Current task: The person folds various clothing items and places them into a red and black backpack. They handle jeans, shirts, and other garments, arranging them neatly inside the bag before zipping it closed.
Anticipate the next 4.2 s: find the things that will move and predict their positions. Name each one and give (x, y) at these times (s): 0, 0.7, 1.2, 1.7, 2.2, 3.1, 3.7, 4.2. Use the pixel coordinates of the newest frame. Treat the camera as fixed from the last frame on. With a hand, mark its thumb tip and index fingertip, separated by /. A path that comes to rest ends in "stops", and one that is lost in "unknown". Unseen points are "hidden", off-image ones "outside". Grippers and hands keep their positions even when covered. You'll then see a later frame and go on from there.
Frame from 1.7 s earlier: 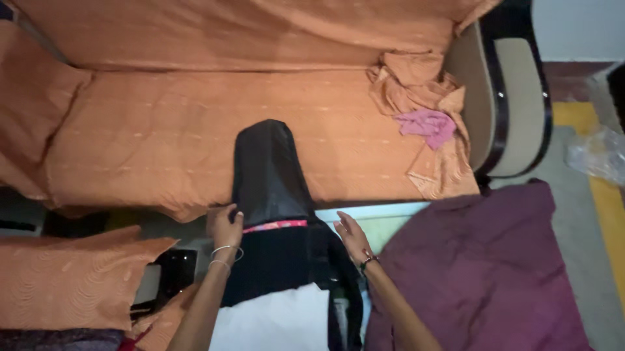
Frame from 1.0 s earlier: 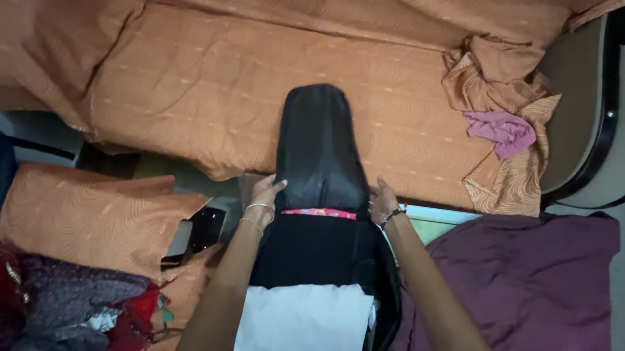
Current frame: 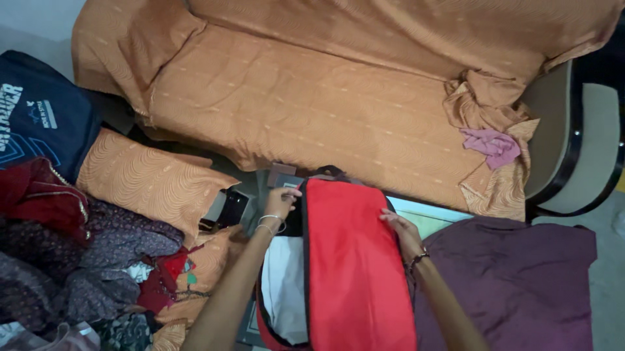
red and black bag: (337, 268) (332, 250) (334, 247) (329, 252) (329, 260) (326, 253) (334, 247) (337, 250)
left hand: (292, 197)/(299, 195) (301, 177)/(308, 175) (300, 177)/(300, 177) (281, 213)/(283, 212) (266, 252)/(257, 247) (273, 251)/(269, 254) (289, 252)/(286, 255) (302, 220)/(293, 212)
right hand: (390, 218)/(381, 221) (374, 230)/(370, 213) (377, 228)/(372, 211) (296, 262)/(305, 228) (308, 276)/(309, 261) (288, 272)/(293, 269) (288, 269)/(290, 277) (280, 269)/(291, 279)

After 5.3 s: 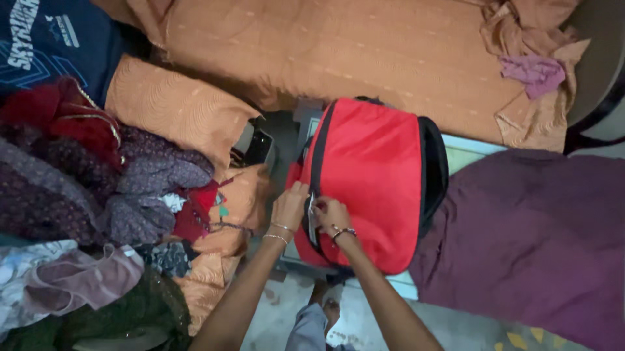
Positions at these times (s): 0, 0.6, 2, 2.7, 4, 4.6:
red and black bag: (369, 185) (352, 189) (355, 202) (354, 195) (360, 175) (362, 179)
left hand: (305, 195)/(303, 192) (306, 272)/(306, 272) (375, 291)/(372, 281) (378, 282)/(378, 273) (413, 218)/(415, 216) (399, 178)/(402, 178)
right hand: (315, 207)/(313, 206) (320, 261)/(319, 273) (404, 278)/(409, 284) (420, 254)/(417, 248) (389, 228)/(393, 228) (412, 183)/(414, 192)

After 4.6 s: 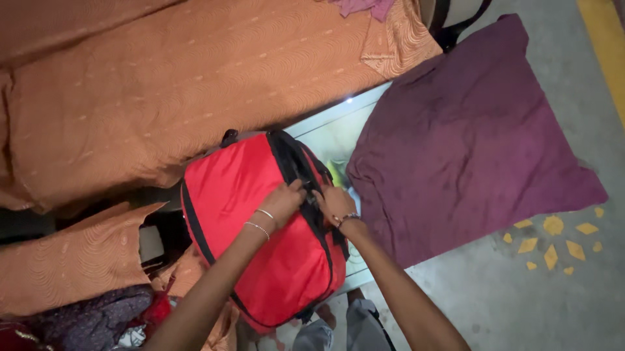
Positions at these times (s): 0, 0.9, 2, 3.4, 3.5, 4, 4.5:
red and black bag: (266, 226) (270, 226) (269, 224) (272, 217) (272, 217) (267, 221) (261, 256)
left hand: (296, 203)/(300, 199) (320, 216)/(324, 208) (314, 185)/(309, 181) (272, 119)/(265, 121) (273, 121)/(266, 124) (254, 130)/(251, 123) (241, 232)/(242, 224)
right hand: (315, 192)/(325, 193) (350, 195)/(329, 206) (326, 239)/(333, 242) (302, 190)/(310, 195) (303, 191)/(312, 195) (326, 175)/(324, 161) (338, 225)/(342, 221)

